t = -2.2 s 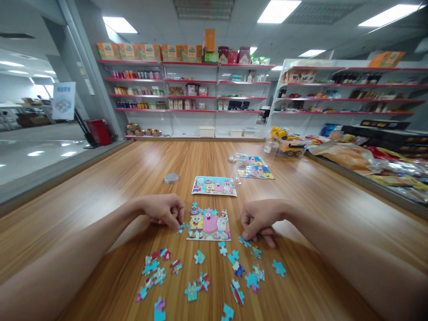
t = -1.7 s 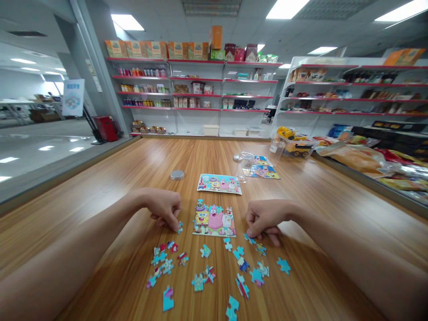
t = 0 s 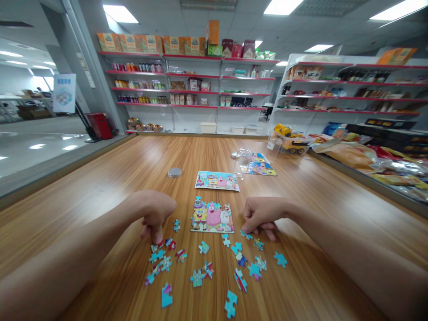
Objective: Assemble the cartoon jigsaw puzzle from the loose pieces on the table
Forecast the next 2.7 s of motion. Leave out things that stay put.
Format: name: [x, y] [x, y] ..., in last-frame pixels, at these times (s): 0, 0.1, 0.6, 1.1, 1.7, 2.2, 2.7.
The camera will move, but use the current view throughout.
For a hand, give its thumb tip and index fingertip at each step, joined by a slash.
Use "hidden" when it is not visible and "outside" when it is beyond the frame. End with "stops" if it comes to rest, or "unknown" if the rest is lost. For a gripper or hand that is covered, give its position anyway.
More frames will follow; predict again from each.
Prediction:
left hand: [155, 244]/[148, 235] [155, 244]/[148, 235] [156, 245]/[148, 235] [156, 246]/[148, 234] [193, 220]/[199, 220] [209, 219]/[197, 224] [209, 218]/[198, 222]

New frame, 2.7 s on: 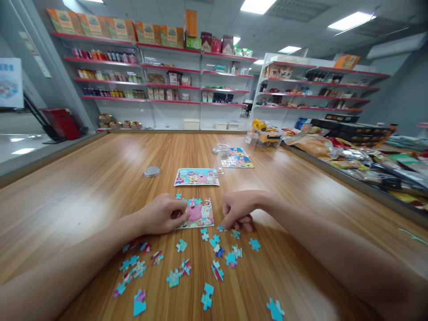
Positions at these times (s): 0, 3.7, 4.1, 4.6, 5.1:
left hand: [188, 214]/[176, 220] [167, 177]/[164, 189] [168, 179]/[165, 190] [183, 200]/[191, 198] [177, 200]/[190, 201]
right hand: [221, 234]/[237, 229] [214, 306]/[190, 298] [202, 246]/[204, 253] [181, 260]/[185, 252] [185, 246]/[185, 242]

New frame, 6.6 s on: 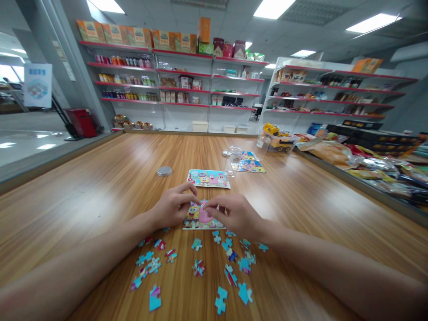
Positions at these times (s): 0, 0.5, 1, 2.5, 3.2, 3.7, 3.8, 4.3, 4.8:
left hand: [189, 202]/[202, 206] [196, 214]/[211, 216] [198, 215]/[212, 218] [184, 197]/[184, 200] [149, 240]/[142, 221] [139, 253]/[130, 245] [138, 250]/[128, 242] [148, 232]/[129, 234] [175, 224]/[139, 234]
right hand: [210, 212]/[207, 215] [219, 195]/[214, 196] [216, 202]/[212, 200] [224, 192]/[223, 190] stops

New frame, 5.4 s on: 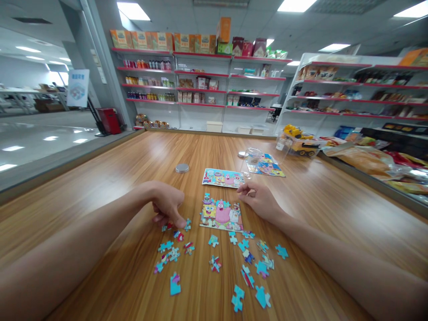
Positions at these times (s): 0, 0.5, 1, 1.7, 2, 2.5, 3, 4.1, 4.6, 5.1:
narrow turquoise puzzle piece: [249, 235] [249, 235] [249, 235] [249, 235] [249, 235] [249, 235] [249, 235] [250, 235] [253, 226] [248, 215]
left hand: [186, 231]/[161, 226] [179, 239]/[161, 229] [173, 257]/[160, 240] [188, 276]/[174, 259] [213, 268]/[223, 271] [220, 268]/[245, 271] [230, 245]/[244, 252] [220, 213]/[231, 215] stops
right hand: [241, 195]/[239, 193] [240, 195]/[239, 194] [240, 196]/[239, 194] [240, 196]/[238, 194] [241, 197]/[238, 194] [240, 197]/[237, 194] [239, 198]/[237, 194] [254, 239]/[270, 237] [255, 225]/[270, 234] [249, 187]/[253, 194]

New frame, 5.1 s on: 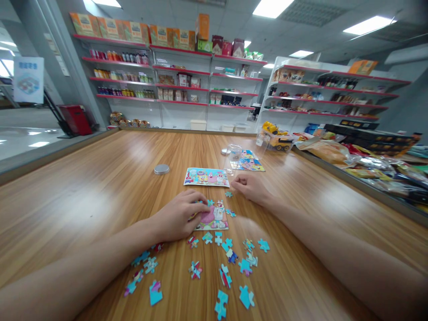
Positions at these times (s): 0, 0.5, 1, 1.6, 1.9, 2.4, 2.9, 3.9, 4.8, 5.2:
turquoise puzzle piece: [227, 244] [227, 244] [227, 244] [227, 244] [227, 244] [226, 246] [231, 245] [218, 200] [217, 201] [215, 205]
right hand: [231, 183]/[235, 190] [228, 191]/[230, 192] [230, 202]/[227, 200] [231, 216]/[229, 210] [232, 219]/[236, 213] [233, 251]/[226, 243] [240, 253]/[233, 243] [218, 197]/[220, 201] [218, 198]/[221, 202] [217, 202]/[220, 204]

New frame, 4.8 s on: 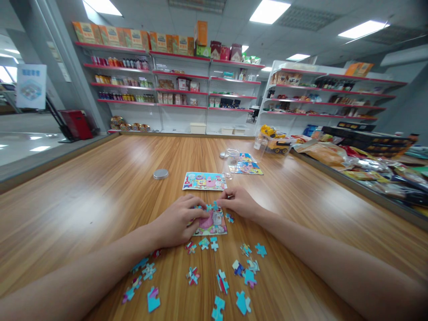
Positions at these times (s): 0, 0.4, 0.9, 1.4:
partly assembled cartoon puzzle: [207, 221] [208, 224] [214, 226] [221, 229]
left hand: [201, 221]/[214, 220] [201, 223]/[216, 222] [189, 216]/[206, 222] [194, 224]/[215, 228]

